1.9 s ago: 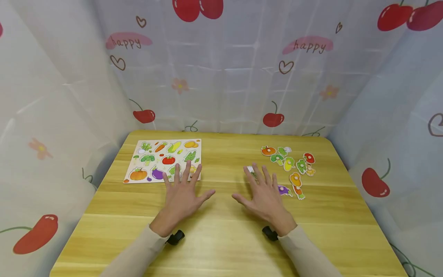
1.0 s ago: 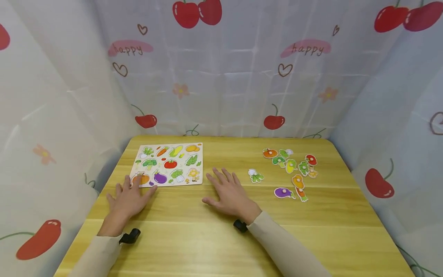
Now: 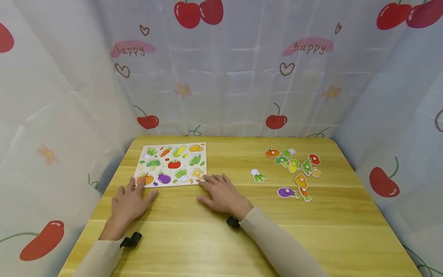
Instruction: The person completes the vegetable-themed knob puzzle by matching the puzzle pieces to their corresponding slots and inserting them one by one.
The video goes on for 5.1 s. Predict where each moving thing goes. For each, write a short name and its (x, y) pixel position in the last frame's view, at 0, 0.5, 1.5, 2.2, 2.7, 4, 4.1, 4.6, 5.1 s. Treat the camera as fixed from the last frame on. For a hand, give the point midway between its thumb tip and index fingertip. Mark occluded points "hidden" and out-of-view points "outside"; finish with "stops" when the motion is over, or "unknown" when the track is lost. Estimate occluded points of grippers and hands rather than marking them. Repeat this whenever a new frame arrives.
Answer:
wooden vegetable puzzle board: (171, 165) (172, 165) (186, 169) (201, 173) (214, 177) (233, 187) stops
white radish puzzle piece: (258, 175) (258, 175) (258, 175) (258, 175) (258, 175) (258, 175) (258, 175) (272, 198) (271, 199)
left hand: (152, 184) (153, 185) (163, 190) (171, 194) (182, 198) (200, 204) stops
right hand: (200, 189) (200, 191) (217, 195) (235, 196) (249, 199) (276, 193) (279, 188) stops

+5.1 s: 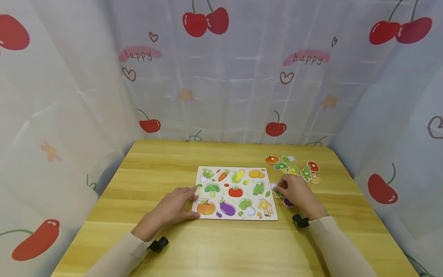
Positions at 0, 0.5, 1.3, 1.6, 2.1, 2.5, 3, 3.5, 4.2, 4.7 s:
white radish puzzle piece: (276, 189) (279, 183) (267, 173) (256, 175) (239, 174) (222, 173) (207, 174) stops
right hand: (277, 190) (279, 184) (261, 177) (252, 177) (236, 177) (222, 176) (209, 175) stops

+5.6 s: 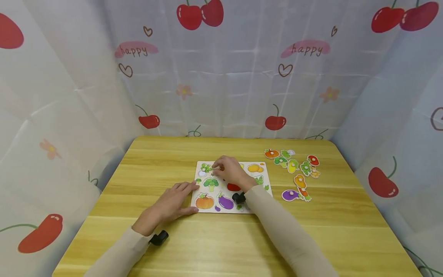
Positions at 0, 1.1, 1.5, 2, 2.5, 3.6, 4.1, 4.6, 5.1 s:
orange carrot puzzle piece: (305, 194) (305, 194) (305, 194) (305, 194) (305, 194) (310, 191) (314, 188) (308, 185) (288, 179)
right hand: (214, 171) (248, 164) (265, 163) (286, 171) (301, 185) (310, 189) (317, 189) (309, 185) (288, 178)

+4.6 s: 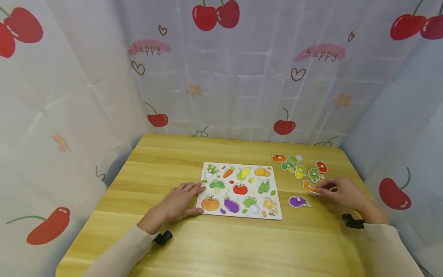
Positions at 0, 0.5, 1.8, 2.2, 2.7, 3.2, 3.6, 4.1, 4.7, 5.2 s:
orange carrot puzzle piece: (317, 192) (297, 184) (248, 167) (236, 168) (229, 171) stops
right hand: (318, 192) (296, 184) (249, 168) (237, 168) (230, 170) stops

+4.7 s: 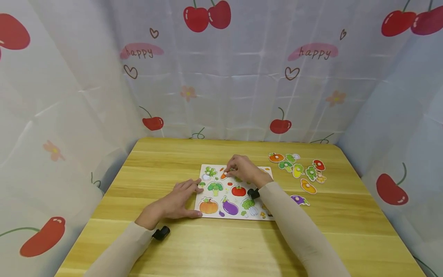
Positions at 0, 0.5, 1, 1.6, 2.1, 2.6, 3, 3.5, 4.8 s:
yellow corn puzzle piece: (298, 171) (298, 171) (298, 171) (298, 171) (298, 171) (298, 171) (297, 171) (297, 172) (288, 170)
right hand: (227, 175) (227, 175) (226, 176) (231, 174) (245, 171) (263, 171) (279, 170) (298, 170) (292, 170)

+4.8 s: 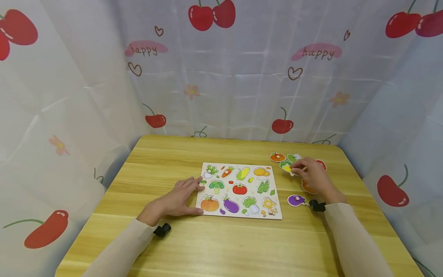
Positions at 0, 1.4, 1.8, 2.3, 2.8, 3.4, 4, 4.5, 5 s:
yellow corn puzzle piece: (289, 169) (264, 174) (256, 175) (251, 174) (245, 175) stops
right hand: (293, 170) (264, 174) (256, 174) (251, 172) (247, 172) stops

